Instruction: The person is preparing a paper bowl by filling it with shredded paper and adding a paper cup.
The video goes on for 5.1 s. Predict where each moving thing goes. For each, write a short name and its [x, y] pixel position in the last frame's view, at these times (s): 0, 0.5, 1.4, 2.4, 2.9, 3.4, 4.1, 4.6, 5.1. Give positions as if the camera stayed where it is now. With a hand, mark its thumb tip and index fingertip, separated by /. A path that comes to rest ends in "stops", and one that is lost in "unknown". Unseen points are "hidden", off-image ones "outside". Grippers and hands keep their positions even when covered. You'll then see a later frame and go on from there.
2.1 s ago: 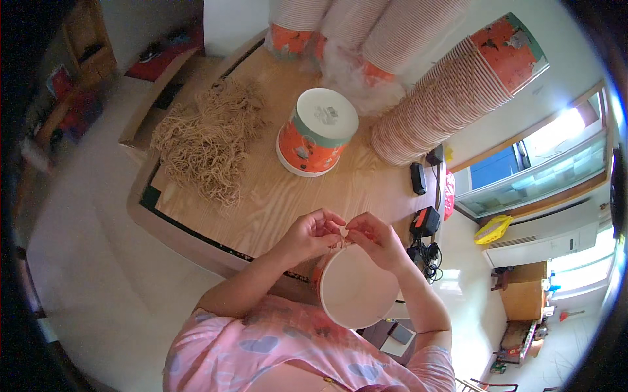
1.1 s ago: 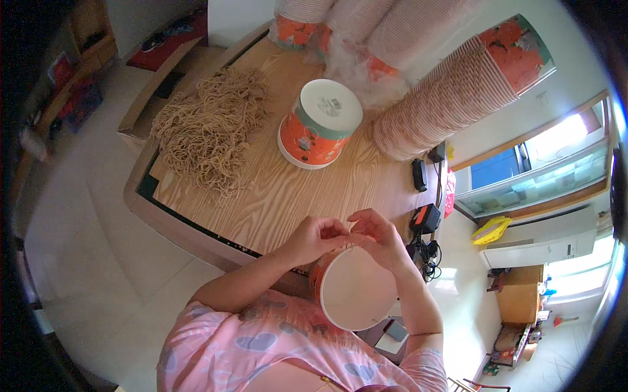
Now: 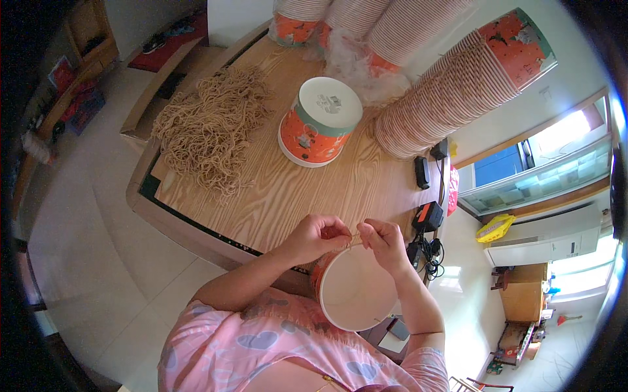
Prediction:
right hand: [361, 223]/[365, 242] [354, 233]/[345, 220] [358, 234]/[355, 228] [359, 248]/[356, 246] [364, 236]/[363, 229] [360, 249]/[358, 245] [365, 240]/[367, 235] [358, 239]/[353, 231] [358, 235]/[359, 229]

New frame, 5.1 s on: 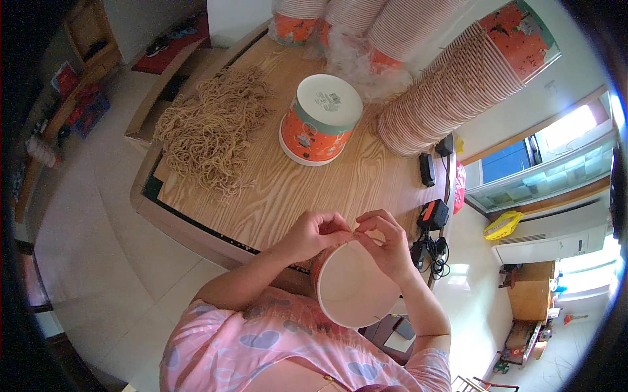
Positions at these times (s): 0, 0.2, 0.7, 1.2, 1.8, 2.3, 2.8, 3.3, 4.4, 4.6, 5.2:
right hand: [359, 235]/[360, 229] [358, 234]/[359, 229] [359, 234]/[358, 229] [358, 235]/[359, 230] [352, 238]/[355, 234] [345, 244]/[354, 237] [349, 241]/[353, 234] [355, 235]/[354, 230] [354, 240]/[352, 237] stops

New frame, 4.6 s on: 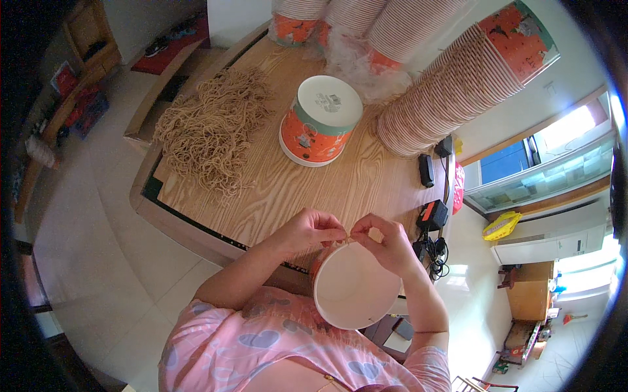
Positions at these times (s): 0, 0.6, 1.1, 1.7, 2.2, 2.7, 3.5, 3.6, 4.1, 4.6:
left hand: [343, 235]/[344, 235] [341, 230]/[343, 233] [342, 232]/[343, 234] [343, 234]/[341, 232] [342, 234]/[343, 231] [341, 235]/[341, 231] [336, 224]/[339, 219] [338, 229]/[341, 224] [341, 235]/[343, 227] [338, 231]/[338, 228]

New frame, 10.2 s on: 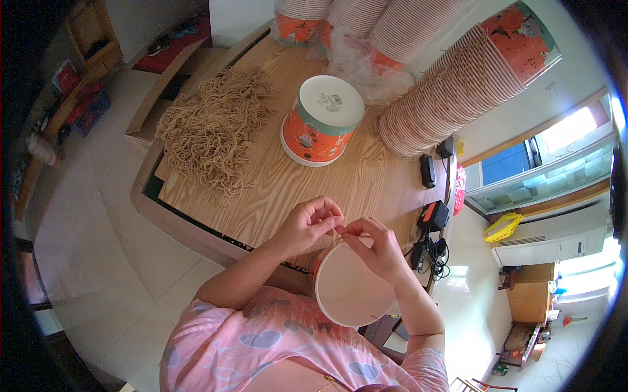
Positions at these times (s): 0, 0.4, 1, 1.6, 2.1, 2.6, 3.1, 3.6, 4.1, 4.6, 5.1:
left hand: [339, 220]/[339, 218] [340, 232]/[338, 223] [339, 229]/[342, 219] [340, 235]/[339, 231] [342, 225]/[341, 224] [336, 216]/[333, 215] [334, 218]/[330, 214] [335, 222]/[333, 214] [334, 232]/[333, 229] [325, 215]/[325, 214] [325, 210]/[323, 209]

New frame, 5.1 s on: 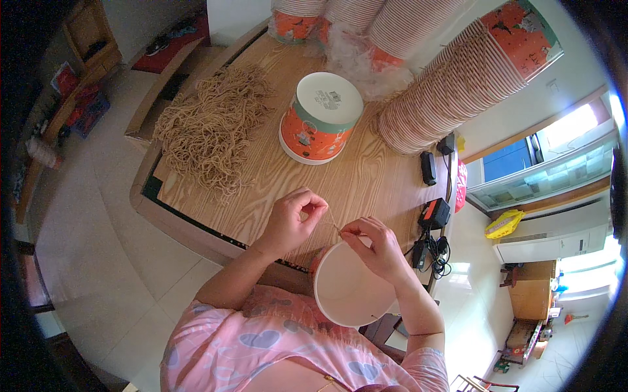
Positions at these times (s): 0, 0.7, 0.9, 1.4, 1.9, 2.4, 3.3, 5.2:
orange paper bowl with white interior: [354, 283] [351, 281] [352, 281] [351, 281] [349, 279] [338, 275] [338, 273] [332, 277]
piece of tan twine: [334, 224] [336, 225] [335, 224] [345, 225] [344, 228] [345, 218] [353, 222] [352, 221]
left hand: [324, 209]/[322, 208] [330, 205]/[333, 195] [340, 226]/[342, 217] [336, 228]/[338, 221] [339, 229]/[337, 229] [337, 223]/[336, 220] [343, 222]/[343, 212] [349, 214]/[347, 215]
right hand: [346, 237]/[347, 233] [347, 229]/[347, 229] [347, 229]/[347, 229] [352, 231]/[352, 229] [353, 228]/[352, 226] [355, 227]/[354, 222] [363, 226]/[358, 229] [354, 226]/[347, 231]

